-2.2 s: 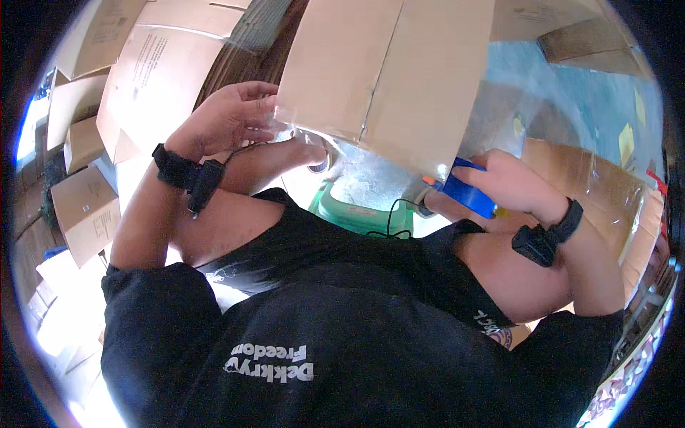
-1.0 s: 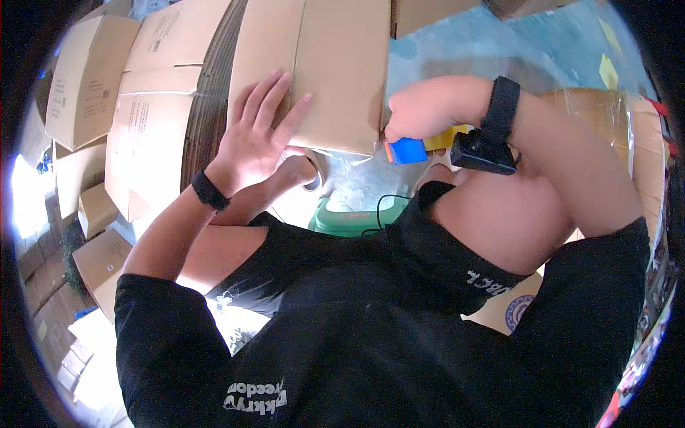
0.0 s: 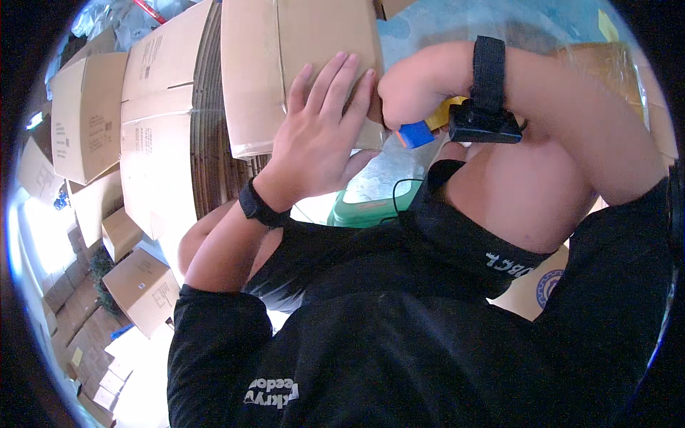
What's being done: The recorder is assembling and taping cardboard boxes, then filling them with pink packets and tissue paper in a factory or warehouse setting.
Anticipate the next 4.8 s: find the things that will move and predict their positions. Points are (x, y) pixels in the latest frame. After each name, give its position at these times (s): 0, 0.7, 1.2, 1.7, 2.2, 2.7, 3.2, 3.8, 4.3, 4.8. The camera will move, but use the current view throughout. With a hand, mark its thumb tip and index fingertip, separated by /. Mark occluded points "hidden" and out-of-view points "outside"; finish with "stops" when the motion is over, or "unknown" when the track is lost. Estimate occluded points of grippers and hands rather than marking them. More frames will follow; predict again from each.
taped cardboard box: (300, 73) (301, 75) (307, 75) (309, 74) (307, 74) (308, 74) (309, 72) (306, 56) (397, 49) (383, 20)
blue and orange tape dispenser: (421, 131) (418, 128) (421, 111) (420, 110) (418, 110) (421, 108) (419, 96) (386, 153) (340, 230) hidden
left hand: (374, 149)/(370, 75) (369, 148)/(377, 76) (369, 150)/(388, 146) (377, 151)/(385, 145) (382, 150)/(385, 143) (382, 139)/(408, 104) (363, 109)/(383, 82) (264, 85)/(240, 74) (316, 66)/outside (268, 65)/(267, 19)
right hand: (400, 129)/(407, 125) (403, 126)/(407, 121) (397, 108)/(403, 105) (402, 102)/(406, 101) (403, 101)/(408, 102) (404, 100)/(404, 101) (392, 92)/(401, 93) (414, 127)/(414, 125) (367, 264)/(360, 236) unknown

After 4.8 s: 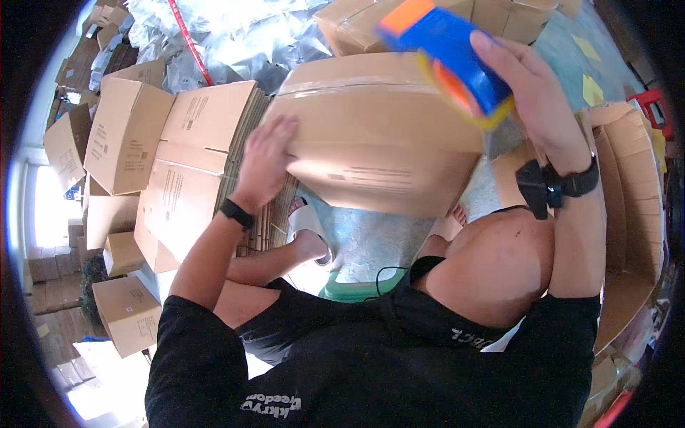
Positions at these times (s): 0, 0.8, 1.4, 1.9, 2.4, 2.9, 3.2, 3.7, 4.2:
taped cardboard box: (375, 134) (341, 190) (304, 140) (253, 165) (253, 165) (253, 165) (253, 165) (294, 153) (292, 123)
blue and orange tape dispenser: (449, 59) (435, 197) (404, 101) (336, 261) (346, 276) (454, 243) (439, 235) (403, 222) (352, 213)
left hand: (290, 157)/(293, 121) (291, 221)/(308, 208) (259, 178)/(264, 168) (274, 254)/(316, 244) (290, 260)/(311, 263) (211, 218)/(228, 226) (227, 214)/(240, 224) (256, 201)/(254, 191) (241, 166)/(223, 168)
right hand: (466, 57)/(453, 84) (421, 188)/(419, 191) (401, 100)/(421, 109) (367, 288)/(373, 244) (377, 314)/(386, 275) (462, 257)/(482, 250) (436, 239)/(466, 241) (379, 216)/(409, 202) (325, 206)/(347, 191)

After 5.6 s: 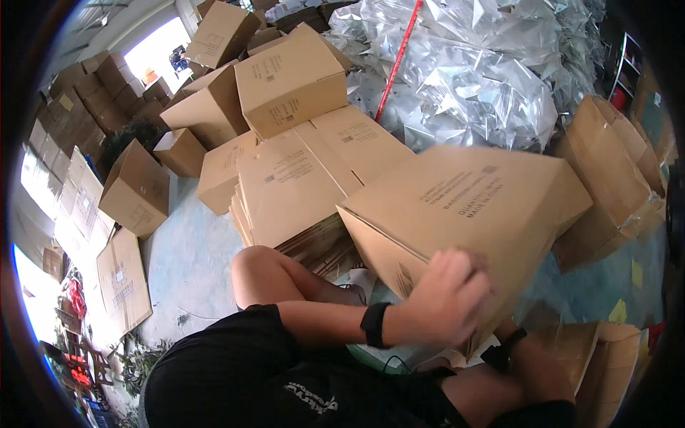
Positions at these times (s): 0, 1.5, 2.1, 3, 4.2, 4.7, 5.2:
taped cardboard box: (460, 230) (298, 58) (298, 58) hidden hidden hidden hidden
blue and orange tape dispenser: hidden (469, 249) (510, 259) (581, 277) hidden (559, 158) (330, 198)
left hand: (477, 297)/(485, 282) (381, 189)/(379, 181) (408, 252)/(410, 248) (435, 256)/(437, 250) unknown
right hand: (459, 282)/(465, 263) (470, 246)/(482, 237) (505, 287)/(498, 293) (544, 333)/(550, 347) unknown

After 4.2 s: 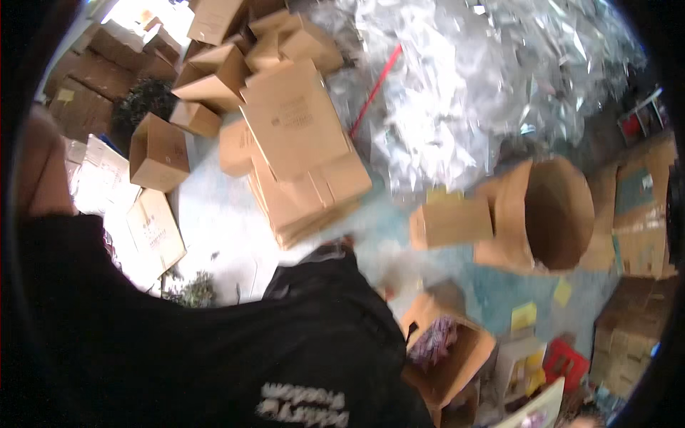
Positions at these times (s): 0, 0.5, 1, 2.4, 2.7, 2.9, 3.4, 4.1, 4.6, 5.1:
blue and orange tape dispenser: hidden (392, 250) (296, 203) hidden (392, 268) hidden hidden hidden hidden hidden
open cardboard box: (452, 223) (452, 223) (452, 223) (393, 252) (452, 259) (486, 242) (465, 229) (455, 256) (466, 253) (511, 344)
left hand: (113, 252)/(118, 243) (104, 282)/(104, 270) (226, 258)/(231, 244) (394, 236)/(388, 235) (449, 212)/(438, 224) (491, 253)/(480, 250) (455, 210)/(456, 204) (472, 220)/(480, 220) (497, 238)/(500, 238) (573, 371)/(567, 376)
right hand: (415, 380)/(420, 381) (382, 265)/(389, 245) (294, 214)/(295, 212) (394, 281)/(390, 270) (430, 325)/(425, 309) (466, 340)/(460, 320) (411, 348)/(408, 348) (369, 396)/(360, 393) (405, 403)/(396, 401) outside

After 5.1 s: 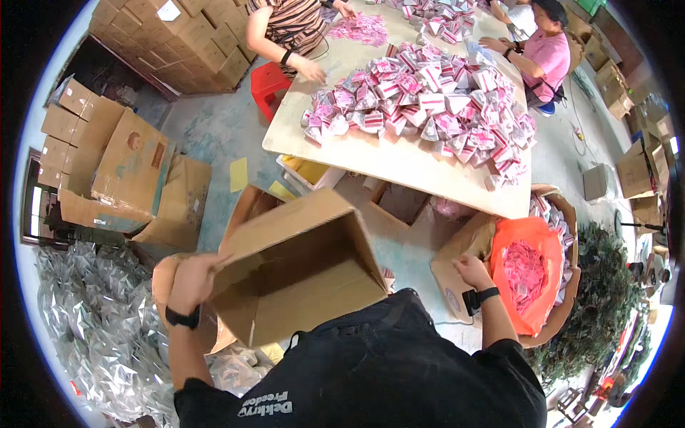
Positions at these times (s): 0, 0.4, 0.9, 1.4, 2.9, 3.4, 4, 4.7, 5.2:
open cardboard box: (294, 273) (326, 183) (390, 163) (415, 180) (402, 172) (427, 178) (447, 193) (437, 170) (416, 120)
bunch of pink cake-slice packets: hidden hidden hidden (406, 98) (436, 181) (427, 179) stops
bunch of pink cake-slice packets: hidden hidden hidden hidden hidden hidden (326, 117) (305, 58) outside
left hand: (217, 267)/(229, 255) (264, 89)/(276, 87) (347, 61)/(353, 63) (405, 87)/(405, 83) (461, 163)/(459, 160) (429, 51)/(432, 53) (335, 121)/(329, 110) (291, 37)/(299, 33) outside
right hand: (452, 263)/(458, 264) (423, 172)/(423, 158) (491, 148)/(488, 132) (513, 166)/(512, 147) (498, 152)/(496, 136) (517, 161)/(512, 146) (533, 177)/(528, 172) (521, 158)/(516, 150) (477, 60)/(474, 33)

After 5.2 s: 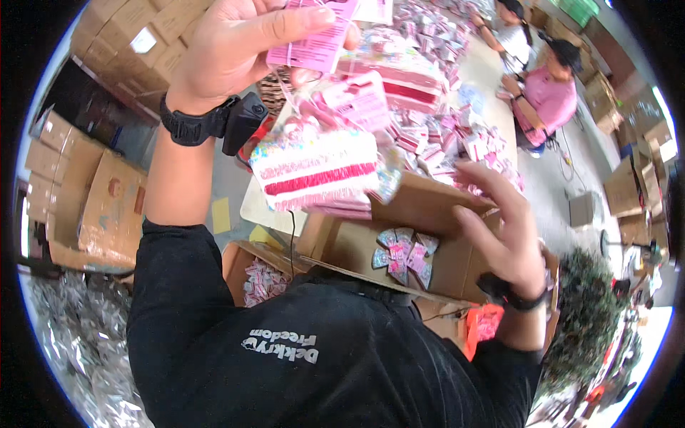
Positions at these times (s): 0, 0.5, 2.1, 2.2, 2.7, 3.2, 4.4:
bunch of pink cake-slice packets: (337, 123) (422, 196) (399, 234) (390, 239) (357, 237) (360, 230) (360, 230)
bunch of pink cake-slice packets: hidden hidden hidden hidden (317, 170) (331, 176) (274, 113)
left hand: (331, 24)/outside (406, 161)/(450, 104) (385, 209)/(393, 199) (373, 179)/(385, 170) (287, 170)/(283, 161) (325, 172)/(331, 143) (269, 83)/(273, 85)
right hand: (465, 213)/(471, 168) (437, 210)/(437, 188) (415, 221)/(420, 212) (400, 230)/(406, 223) (375, 247)/(375, 238) (498, 276)/(511, 263) (491, 286)/(513, 268)

